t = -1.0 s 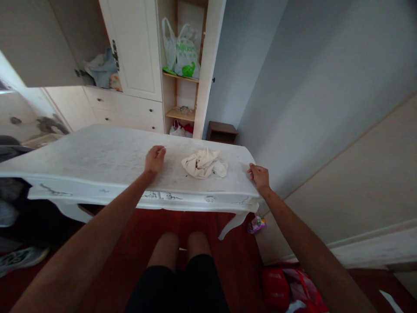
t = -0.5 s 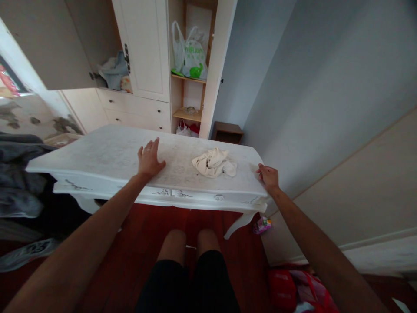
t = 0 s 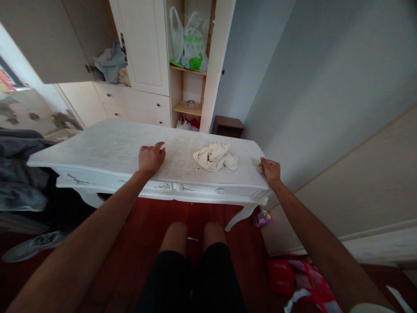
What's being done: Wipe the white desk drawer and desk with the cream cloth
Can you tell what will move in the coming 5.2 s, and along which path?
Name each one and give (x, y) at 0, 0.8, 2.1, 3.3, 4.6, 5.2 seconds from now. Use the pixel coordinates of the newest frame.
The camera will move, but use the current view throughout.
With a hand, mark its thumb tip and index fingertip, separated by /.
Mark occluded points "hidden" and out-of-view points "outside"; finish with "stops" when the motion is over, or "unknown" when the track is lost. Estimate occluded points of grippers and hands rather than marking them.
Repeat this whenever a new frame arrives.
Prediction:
white desk drawer: (220, 191) (220, 191) (220, 192) (220, 226) (214, 235) (214, 235)
left hand: (162, 150)/(162, 143) (164, 153)/(163, 152) stops
right hand: (261, 157)/(259, 166) (262, 156)/(259, 165) (223, 187)/(217, 191) (227, 250)/(218, 258) (223, 278)/(200, 301) (215, 166)/(226, 150)

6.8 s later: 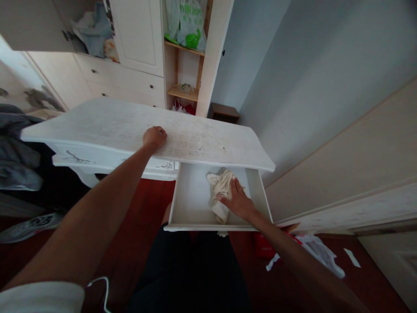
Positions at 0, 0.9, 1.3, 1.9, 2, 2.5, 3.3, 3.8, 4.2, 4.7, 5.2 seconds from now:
cream cloth: (222, 191) (191, 183) (192, 198) (218, 213) (224, 211) (238, 184) (237, 200) (259, 212) (231, 200) (186, 185) (184, 210)
right hand: (220, 195)/(231, 178) (187, 177)/(194, 165) (188, 199)/(180, 182) (224, 212)/(211, 217) (234, 211)/(221, 213) (239, 178)/(234, 170) (242, 200)/(237, 189) (263, 205)/(253, 194) (235, 194)/(227, 179) (187, 170)/(184, 163) (190, 210)/(176, 202)

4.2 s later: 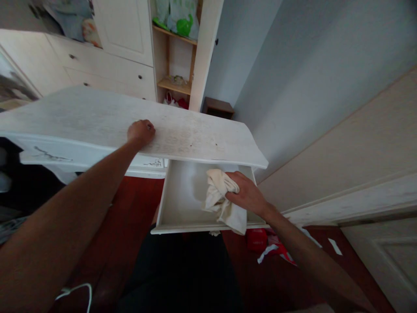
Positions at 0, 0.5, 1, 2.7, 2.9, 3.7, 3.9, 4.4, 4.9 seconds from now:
cream cloth: (223, 198) (177, 183) (174, 210) (249, 201) (251, 188) (254, 152) (236, 136) (222, 141) (229, 142)
right hand: (228, 192)/(219, 177) (178, 167)/(175, 160) (180, 210)/(165, 202) (262, 202)/(247, 190) (261, 182)/(253, 169) (268, 151)/(264, 130) (248, 136)/(244, 118) (228, 145)/(223, 130) (232, 188)/(227, 177)

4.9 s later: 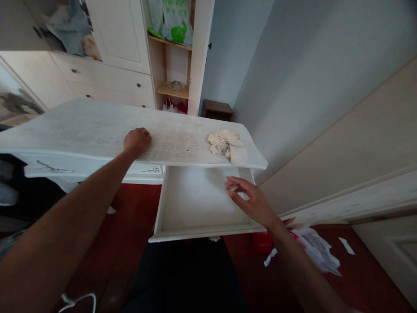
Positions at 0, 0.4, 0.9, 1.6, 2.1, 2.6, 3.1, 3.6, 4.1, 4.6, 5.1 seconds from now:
cream cloth: (226, 145) (226, 145) (226, 145) (226, 145) (226, 145) (226, 145) (226, 145) (226, 145) (226, 145) (199, 145) (168, 182)
white desk drawer: (208, 204) (208, 200) (209, 204) (209, 181) (208, 173) stops
left hand: (147, 136)/(147, 135) (148, 137)/(147, 135) (148, 135)/(147, 135) (147, 136)/(149, 136) (147, 137)/(149, 137) (146, 136)/(148, 137) (146, 136)/(148, 136) (144, 134)/(146, 135) (135, 128)/(136, 126) stops
right hand: (229, 193)/(223, 181) (209, 260)/(202, 250) (221, 233)/(208, 240) (213, 185)/(205, 190) (211, 171)/(206, 177) (214, 183)/(215, 193) (245, 153)/(243, 157) (247, 143)/(245, 149) (248, 134)/(247, 136) (202, 157)/(202, 140) (178, 183)/(169, 179)

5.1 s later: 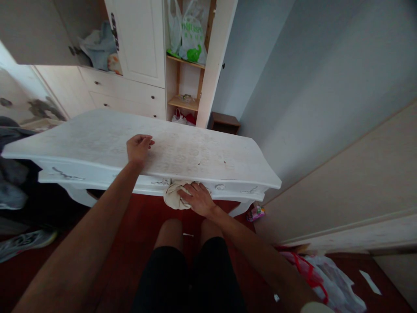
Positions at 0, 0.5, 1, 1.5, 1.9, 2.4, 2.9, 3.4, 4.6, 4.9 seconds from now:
cream cloth: (178, 196) (207, 201) (248, 197) (179, 192) (202, 199) (254, 197) (275, 163) (227, 155) (235, 158) (235, 158)
left hand: (150, 139)/(151, 139) (150, 139)/(151, 138) (152, 138)/(153, 138) (151, 140)/(153, 140) (151, 139)/(153, 139) (153, 140)/(154, 140) (154, 141)/(154, 140) (152, 140)/(154, 140) (148, 140)/(149, 137) (170, 170)/(170, 166)
right hand: (187, 197)/(177, 192) (214, 204)/(207, 200) (252, 203)/(253, 192) (187, 198)/(189, 183) (209, 205)/(204, 192) (263, 202)/(263, 192) (276, 168)/(287, 155) (229, 164)/(228, 149) (268, 151)/(266, 157) (268, 151)/(266, 160)

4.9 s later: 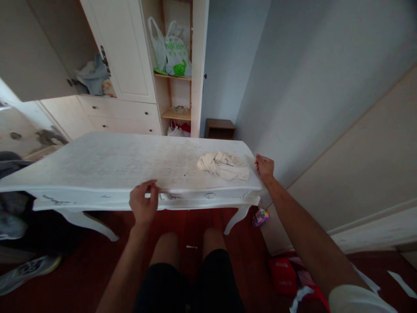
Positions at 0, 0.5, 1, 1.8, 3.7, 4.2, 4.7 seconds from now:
white desk drawer: (209, 196) (209, 196) (208, 196) (209, 195) (208, 226) (210, 231) (211, 236)
left hand: (154, 185)/(155, 182) (205, 202)/(211, 201) (207, 195)/(214, 196) (207, 195)/(215, 196) (209, 254)/(218, 263) unknown

